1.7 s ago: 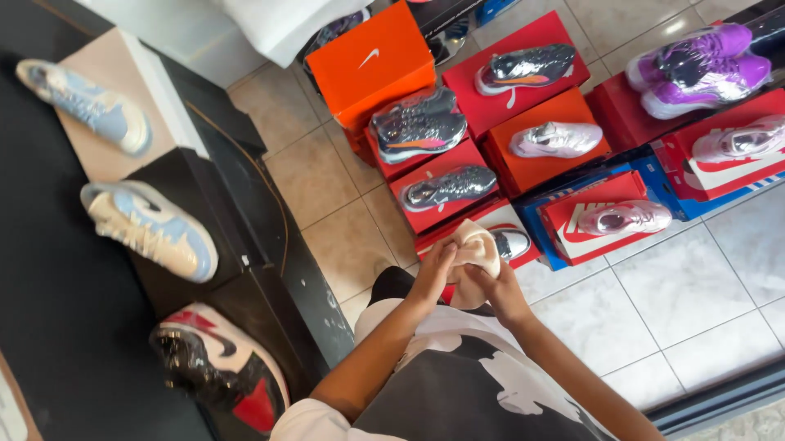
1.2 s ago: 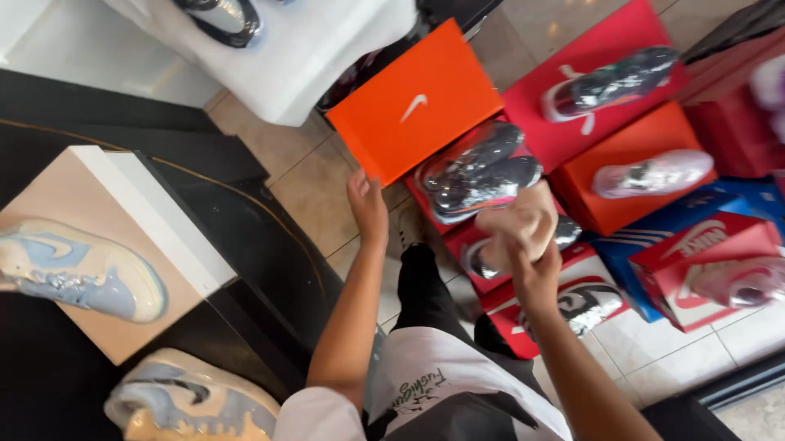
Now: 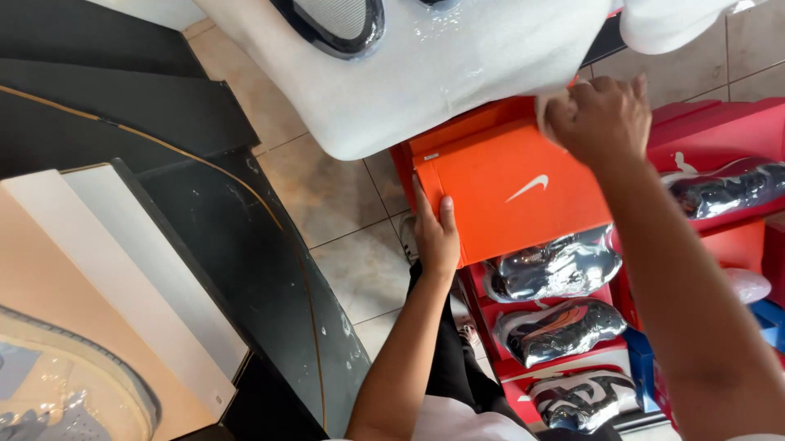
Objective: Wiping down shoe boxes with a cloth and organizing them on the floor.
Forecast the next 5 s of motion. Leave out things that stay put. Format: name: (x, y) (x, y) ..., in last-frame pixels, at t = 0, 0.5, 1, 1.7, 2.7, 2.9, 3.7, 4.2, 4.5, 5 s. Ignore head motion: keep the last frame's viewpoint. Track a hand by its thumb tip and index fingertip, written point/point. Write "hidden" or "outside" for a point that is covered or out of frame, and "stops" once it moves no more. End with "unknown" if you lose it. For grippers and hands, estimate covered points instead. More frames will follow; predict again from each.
beige cleaning cloth: (551, 113) (531, 116) (489, 183) (612, 127) (638, 188) (668, 191) (483, 262) (440, 231) (421, 180) (433, 221)
orange Nike shoe box: (515, 190) (519, 191) (526, 173) (521, 179) (541, 171) (546, 165) (541, 160) (540, 165) (532, 162) (534, 169)
left hand: (446, 199)/(414, 177) (442, 197)/(411, 177) (438, 201)/(414, 176) (442, 195)/(416, 174) (457, 185)/(426, 167) (461, 183)/(427, 166) (455, 184)/(420, 168) (439, 255)/(425, 235) (435, 205)/(414, 178) (450, 249)/(434, 212)
right hand: (543, 113)/(567, 89) (486, 112)/(520, 97) (472, 205)/(482, 168) (597, 148)/(632, 115) (626, 183)/(624, 196) (672, 177)/(644, 190) (479, 243)/(475, 250) (525, 241)/(533, 235) (556, 156)/(640, 106) (561, 151)/(645, 115)

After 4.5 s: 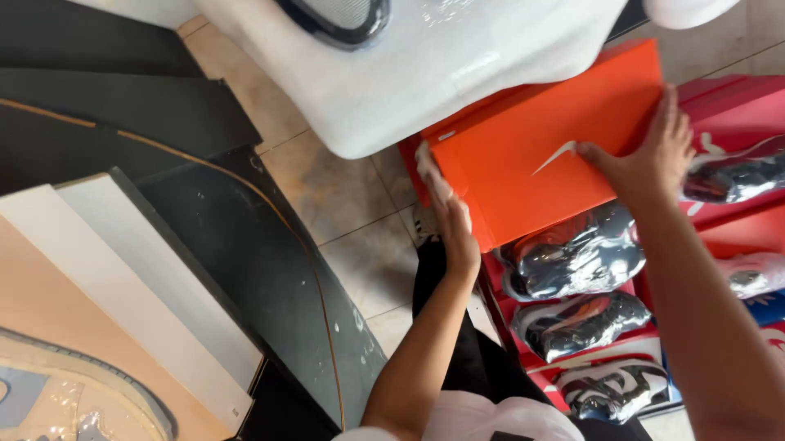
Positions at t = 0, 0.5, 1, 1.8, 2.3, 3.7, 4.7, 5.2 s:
beige cleaning cloth: (430, 174) (446, 217) (458, 233) (529, 135) (458, 126) (273, 215) (303, 202) (309, 204)
orange Nike shoe box: (549, 149) (552, 155) (553, 147) (548, 143) (548, 143) (347, 197) (369, 190) (368, 183)
left hand: (448, 200)/(424, 172) (465, 247)/(446, 207) (473, 232)/(475, 213) (562, 191)/(563, 145) (489, 164)/(468, 131) (293, 219)/(288, 224) (322, 206)/(309, 208) (328, 212)/(315, 212)
right hand: (574, 142)/(668, 83) (578, 135)/(672, 92) (582, 130)/(676, 86) (585, 138)/(674, 84) (594, 122)/(678, 81) (374, 188)/(385, 163) (388, 182)/(400, 165) (388, 173)/(396, 156)

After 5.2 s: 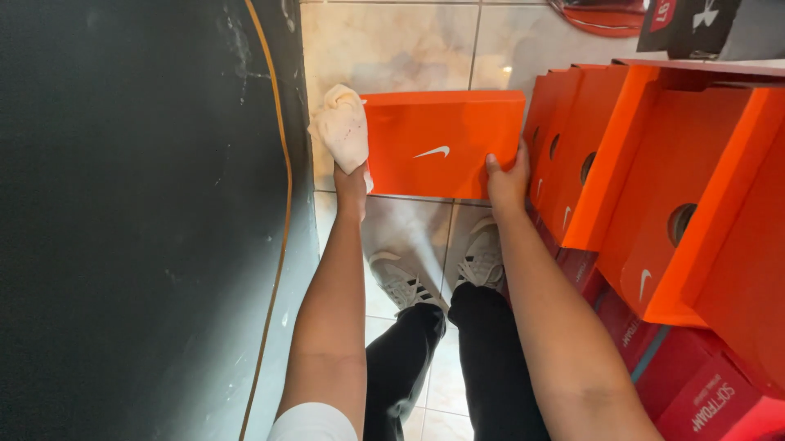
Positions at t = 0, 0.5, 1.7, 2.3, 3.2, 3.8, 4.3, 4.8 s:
beige cleaning cloth: (342, 126) (362, 188) (525, 91) (529, 83) hidden outside outside outside
orange Nike shoe box: (437, 146) (443, 139) (430, 122) stops
orange Nike shoe box: (754, 251) (754, 251) (754, 251) (754, 251) (754, 251) outside outside (784, 232)
left hand: (365, 156)/(344, 145) (376, 184)/(358, 177) (546, 122)/(538, 129) (568, 104)/(552, 119) outside outside outside outside
right hand: (490, 148)/(517, 130) (465, 187)/(485, 143) (528, 201)/(530, 195) (514, 214)/(501, 205) unknown

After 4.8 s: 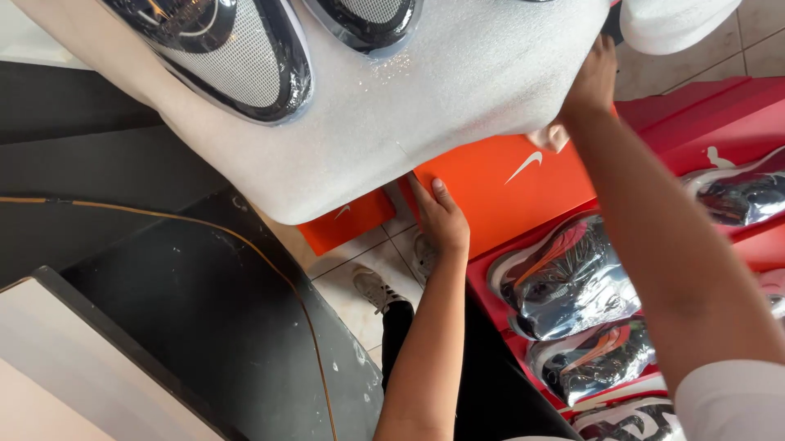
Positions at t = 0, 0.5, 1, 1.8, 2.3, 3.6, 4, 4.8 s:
beige cleaning cloth: (554, 132) (565, 128) (596, 137) (602, 129) (581, 182) (552, 197) (592, 240) (716, 373)
orange Nike shoe box: (521, 169) (511, 175) (508, 169) (513, 166) (514, 165) (520, 161) (538, 197) (541, 219)
white tissue paper sheet: hidden hidden hidden hidden hidden hidden (585, 222) (600, 260)
left hand: (435, 179)/(410, 172) (440, 181)/(412, 172) (439, 173)/(405, 162) (440, 170)/(405, 161) (442, 176)/(410, 166) (449, 198)/(415, 181) (443, 304)/(465, 283) (536, 331)/(568, 306)
right hand: (519, 96)/(528, 75) (538, 114)/(569, 78) (587, 105)/(591, 104) (616, 101)/(613, 108) (593, 180)/(630, 170) (581, 193)/(590, 168) (760, 284)/(706, 263) (683, 318)/(658, 299)

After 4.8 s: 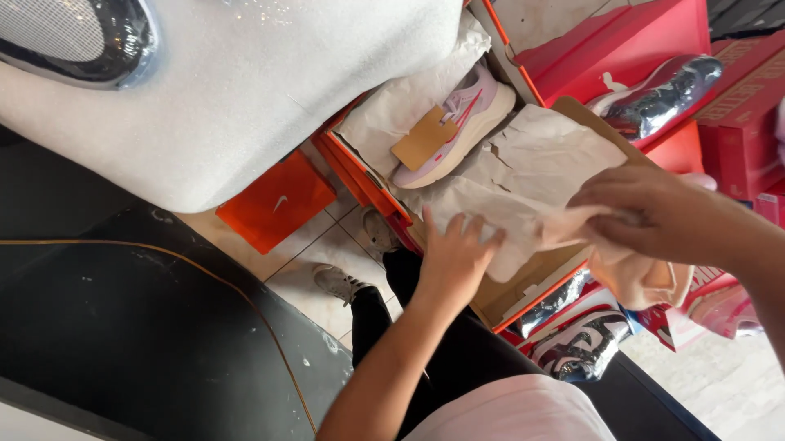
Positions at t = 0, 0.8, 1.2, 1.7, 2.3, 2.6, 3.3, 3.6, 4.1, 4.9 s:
beige cleaning cloth: (632, 263) (451, 229) (497, 187) (486, 189) (498, 240) (658, 273) (520, 109) (513, 168) (356, 275) (331, 236)
orange Nike shoe box: (472, 165) (474, 160) (472, 167) (479, 161) (476, 163) (467, 162) (422, 115) (391, 166) (255, 260) (272, 223)
white tissue paper sheet: (521, 184) (436, 116) (436, 116) (436, 116) (436, 116) (436, 116) hidden hidden hidden hidden
left hand: (477, 266)/(501, 235) (420, 235)/(401, 228) (419, 237)/(402, 221) (424, 237)/(408, 219) (420, 237)/(406, 219) (385, 233)/(390, 214) (375, 159)/(359, 152) (337, 214)/(329, 205) (181, 287)/(195, 282) (223, 243)/(231, 245)
right hand: (598, 220)/(576, 209) (472, 254)/(454, 235) (501, 198)/(482, 200) (481, 214)/(478, 204) (482, 249)/(478, 254) (701, 260)/(682, 289) (482, 79)/(491, 73) (471, 131)/(480, 127) (326, 250)/(342, 210) (314, 216)/(329, 188)

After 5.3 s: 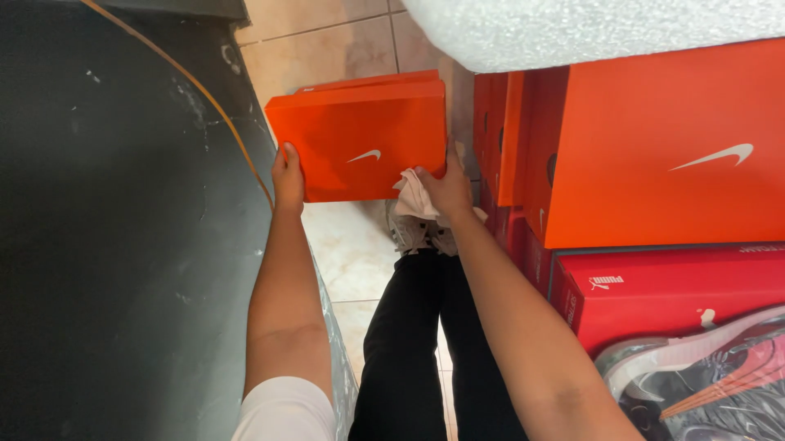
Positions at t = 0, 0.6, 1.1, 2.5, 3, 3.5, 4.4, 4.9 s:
beige cleaning cloth: (417, 196) (417, 200) (431, 247) (784, 170) hidden hidden (675, 167) (711, 135)
orange Nike shoe box: (361, 145) (369, 142) (380, 145) (389, 150) stops
left hand: (289, 137)/(285, 140) (307, 160)/(301, 159) (318, 162)/(304, 156) (561, 157)/(533, 132) (556, 163)/(529, 137) (554, 163)/(527, 136) (581, 140)/(533, 119) (563, 152)/(533, 128)
right hand: (416, 161)/(450, 134) (430, 168)/(450, 148) (462, 216)/(471, 198) (638, 161)/(640, 129) (622, 157)/(643, 113) (605, 152)/(651, 100) (630, 209)/(654, 135) (674, 165)/(676, 146)

